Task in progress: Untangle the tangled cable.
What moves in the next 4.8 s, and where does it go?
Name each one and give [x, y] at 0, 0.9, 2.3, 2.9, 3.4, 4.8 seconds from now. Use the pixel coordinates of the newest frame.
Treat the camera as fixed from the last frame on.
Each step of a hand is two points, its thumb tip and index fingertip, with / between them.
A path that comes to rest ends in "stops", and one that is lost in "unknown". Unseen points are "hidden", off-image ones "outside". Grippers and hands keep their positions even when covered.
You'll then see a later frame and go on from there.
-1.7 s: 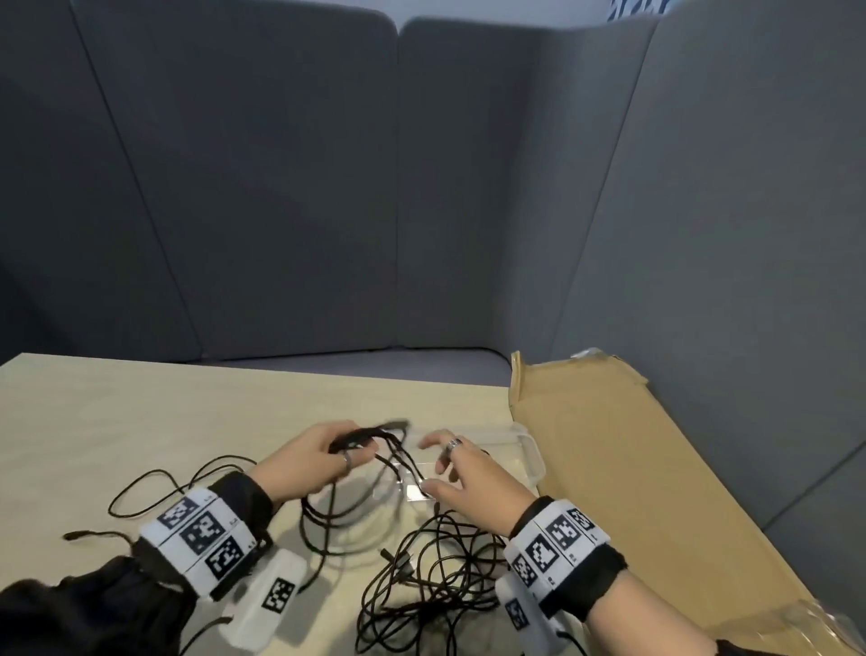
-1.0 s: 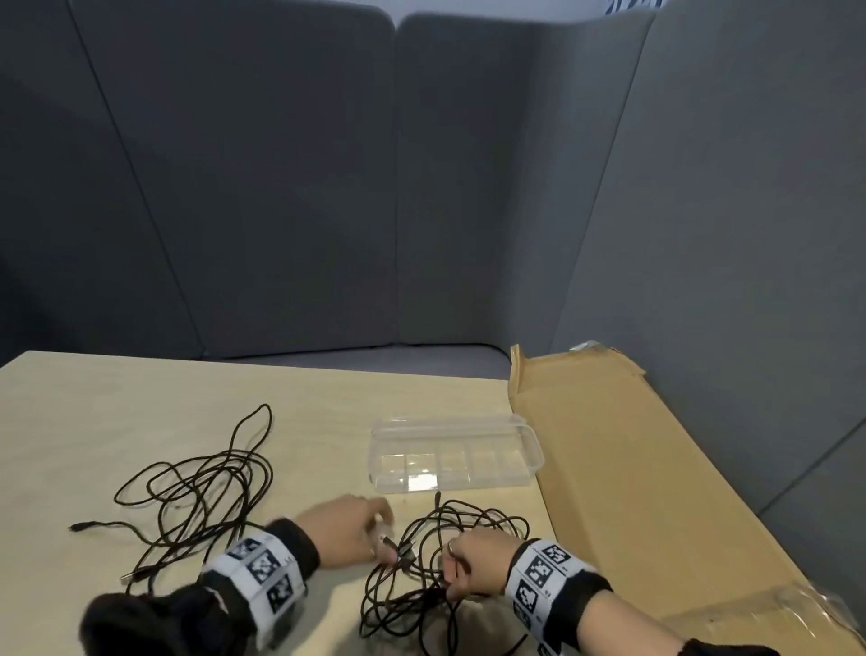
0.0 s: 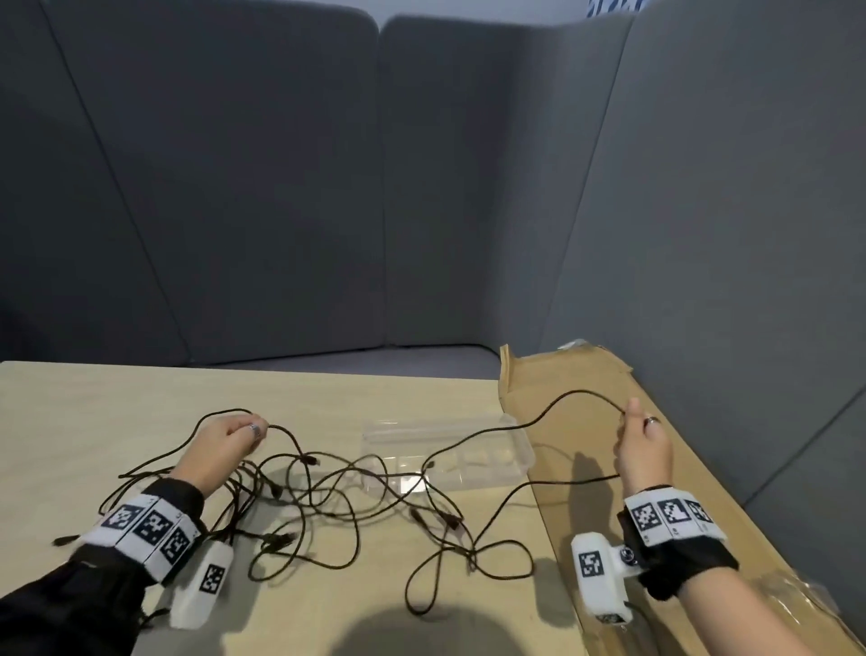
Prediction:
black USB cable: [386, 507] [414, 528] [389, 511] [338, 517] [347, 519] [326, 535]
black cable: [555, 419] [531, 367] [478, 419] [602, 343] [647, 330] [57, 378]
left hand: [268, 428]/[261, 451] [449, 456]/[443, 475] [401, 439]/[423, 376] [313, 471]/[314, 470] [305, 492]/[293, 522] [131, 341]/[122, 368]
right hand: [628, 398]/[612, 430] [563, 250]/[578, 252] [455, 417]/[474, 439] [637, 330]/[647, 347] [676, 302]/[680, 315] [440, 587]/[405, 557]

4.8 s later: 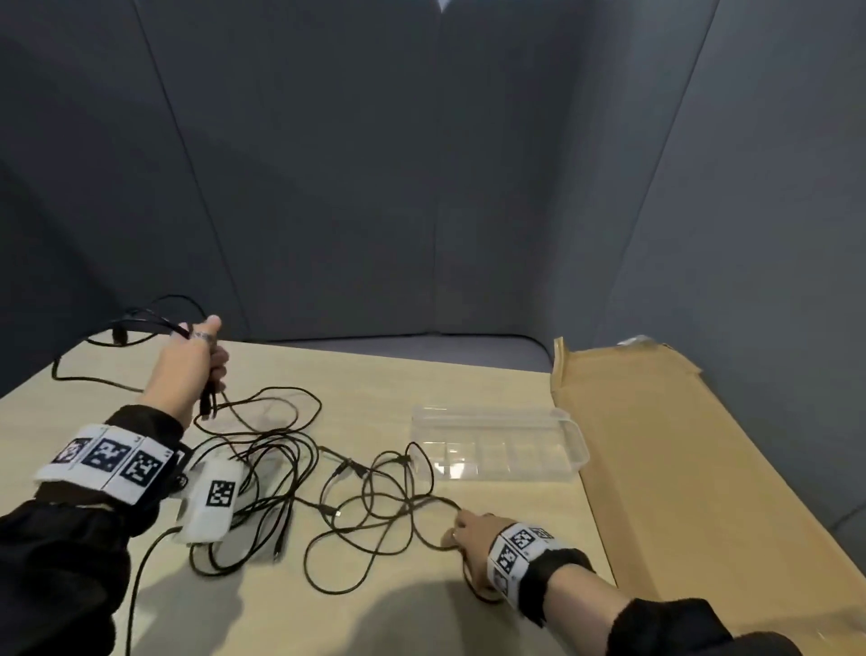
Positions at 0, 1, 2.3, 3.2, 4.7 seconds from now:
black USB cable: [379, 511] [459, 563] [457, 556] [440, 558] [513, 427]
black cable: [156, 345] [275, 485] hidden hidden hidden
black cable: hidden [510, 509] [526, 433] [294, 384] hidden
left hand: [213, 315]/[205, 340] [469, 536]/[475, 488] [441, 387]/[444, 403] [291, 378]/[282, 367] [397, 404]/[374, 421]
right hand: [486, 574]/[452, 541] [485, 474]/[483, 489] [566, 398]/[587, 359] [468, 522]/[481, 488] [666, 405]/[687, 407]

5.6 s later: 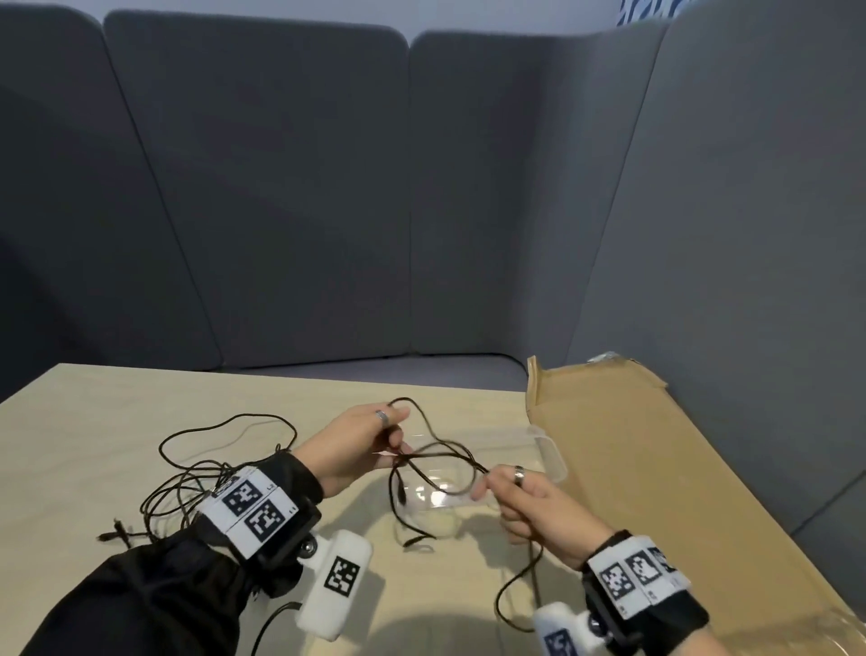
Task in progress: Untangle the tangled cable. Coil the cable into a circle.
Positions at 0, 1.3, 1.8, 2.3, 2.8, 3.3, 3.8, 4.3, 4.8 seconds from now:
black USB cable: [444, 473] [494, 444] [557, 396] [549, 465] [527, 485] [478, 527] [449, 526] [457, 504] [391, 488]
left hand: [406, 406]/[397, 421] [449, 451]/[420, 491] [399, 440]/[375, 469] [477, 470]/[479, 492] [413, 502]/[412, 538] [402, 461]/[405, 481] [431, 462]/[445, 440] [445, 503]/[447, 537] [390, 431]/[398, 393]
right hand: [483, 472]/[474, 499] [494, 406]/[497, 429] [671, 364]/[655, 381] [454, 489]/[462, 495] [556, 392]/[554, 406] [449, 525]/[446, 534] [433, 553]/[419, 546] [484, 468]/[474, 473] [421, 602]/[412, 604]

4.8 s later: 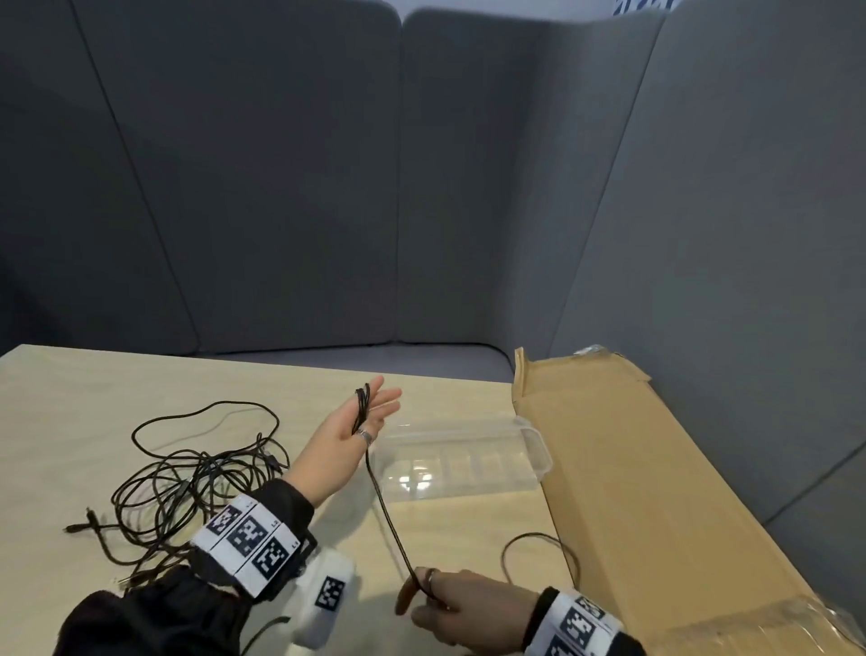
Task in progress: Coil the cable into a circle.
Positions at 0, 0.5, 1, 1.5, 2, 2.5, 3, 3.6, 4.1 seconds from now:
black USB cable: [379, 480] [408, 501] [393, 470] [415, 435] [432, 480] [373, 402] [417, 492] [406, 497] [385, 418]
left hand: [379, 422]/[388, 383] [428, 450]/[460, 466] [412, 449]/[409, 416] [444, 403]/[467, 397] [458, 489]/[461, 488] [386, 390]/[391, 361] [439, 486]/[442, 507] [440, 491]/[423, 510] [403, 412]/[407, 391]
right hand: [409, 596]/[399, 597] [433, 463]/[431, 465] [440, 559]/[415, 551] [453, 507]/[427, 509] [475, 466]/[460, 465] [421, 598]/[418, 621] [485, 463]/[472, 458] [465, 486]/[463, 495] [427, 594]/[423, 594]

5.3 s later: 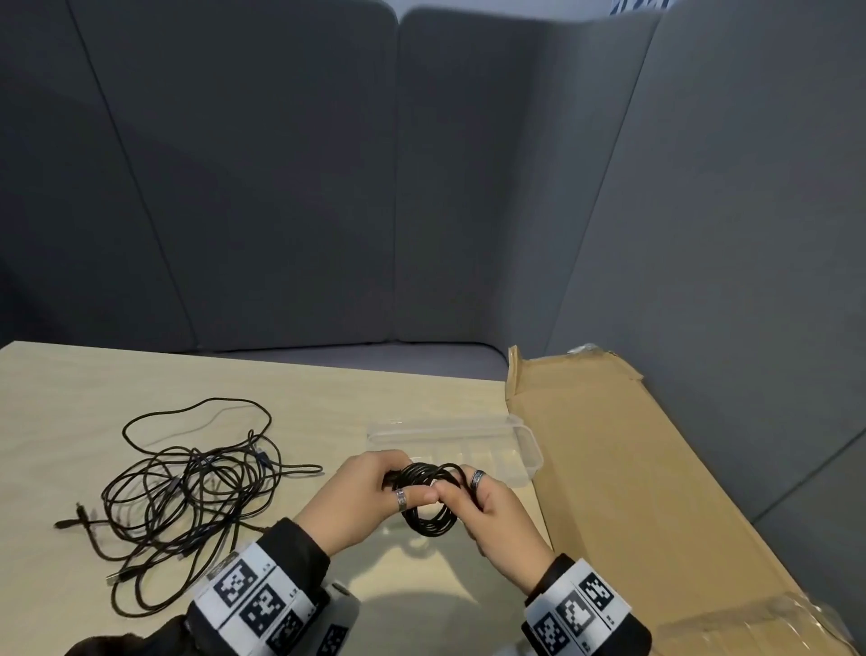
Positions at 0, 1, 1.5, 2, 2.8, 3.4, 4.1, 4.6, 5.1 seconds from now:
black USB cable: [430, 496] [382, 481] [414, 466] [408, 465] [406, 467] [422, 466] [415, 490] [392, 494] [393, 464]
left hand: [445, 494]/[416, 494] [374, 418]/[378, 445] [399, 414]/[403, 438] [400, 412]/[401, 436] [404, 412]/[392, 441] [398, 411]/[409, 438] [405, 447]/[392, 416] [429, 527]/[426, 506] [418, 475]/[392, 454]
right hand: [439, 482]/[439, 499] [439, 477]/[431, 469] [443, 421]/[431, 423] [418, 480]/[409, 448] [464, 469]/[452, 472] [450, 430]/[433, 432] [427, 474]/[419, 476] [393, 492]/[396, 472] [393, 460]/[381, 453]

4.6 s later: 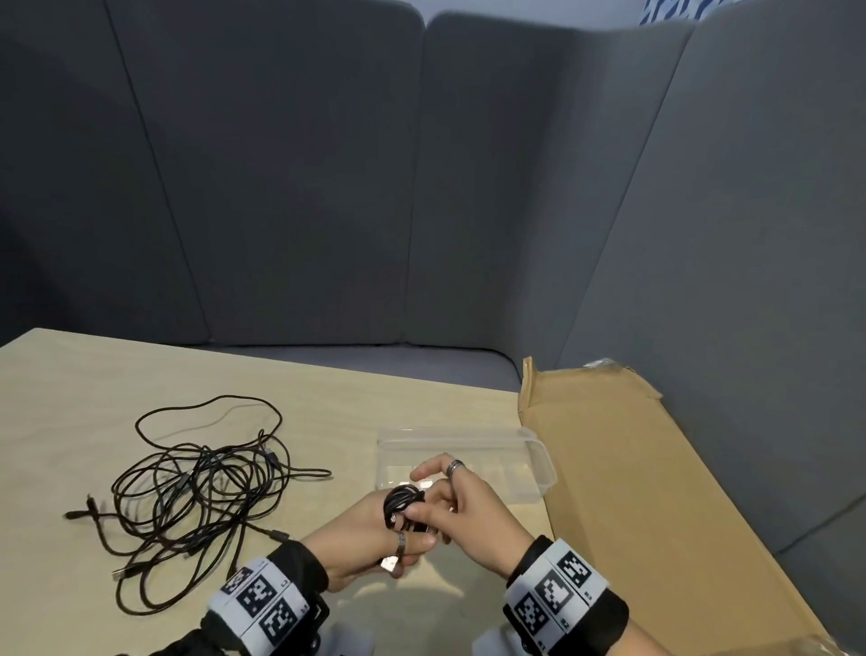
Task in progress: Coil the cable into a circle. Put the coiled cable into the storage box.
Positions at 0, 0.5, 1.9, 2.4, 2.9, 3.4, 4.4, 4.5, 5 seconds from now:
black USB cable: [405, 509] [404, 475] [392, 474] [391, 489] [396, 483] stops
black cable: hidden hidden hidden [256, 469] [308, 390] [432, 334] [486, 452] [492, 445] [538, 508]
left hand: [441, 546]/[439, 523] [429, 488]/[404, 464] [396, 487]/[385, 489] [283, 462]/[274, 464] [300, 382]/[301, 371] [278, 434]/[250, 460] [437, 510]/[444, 545] [458, 490]/[473, 533] [402, 443]/[410, 462]
right hand: [405, 506]/[409, 486] [405, 470]/[393, 463] [402, 480]/[400, 466] [409, 481]/[406, 472] [326, 363]/[340, 395] [599, 219]/[599, 266] [527, 414]/[526, 445] [523, 416]/[518, 441] [436, 508]/[431, 524]

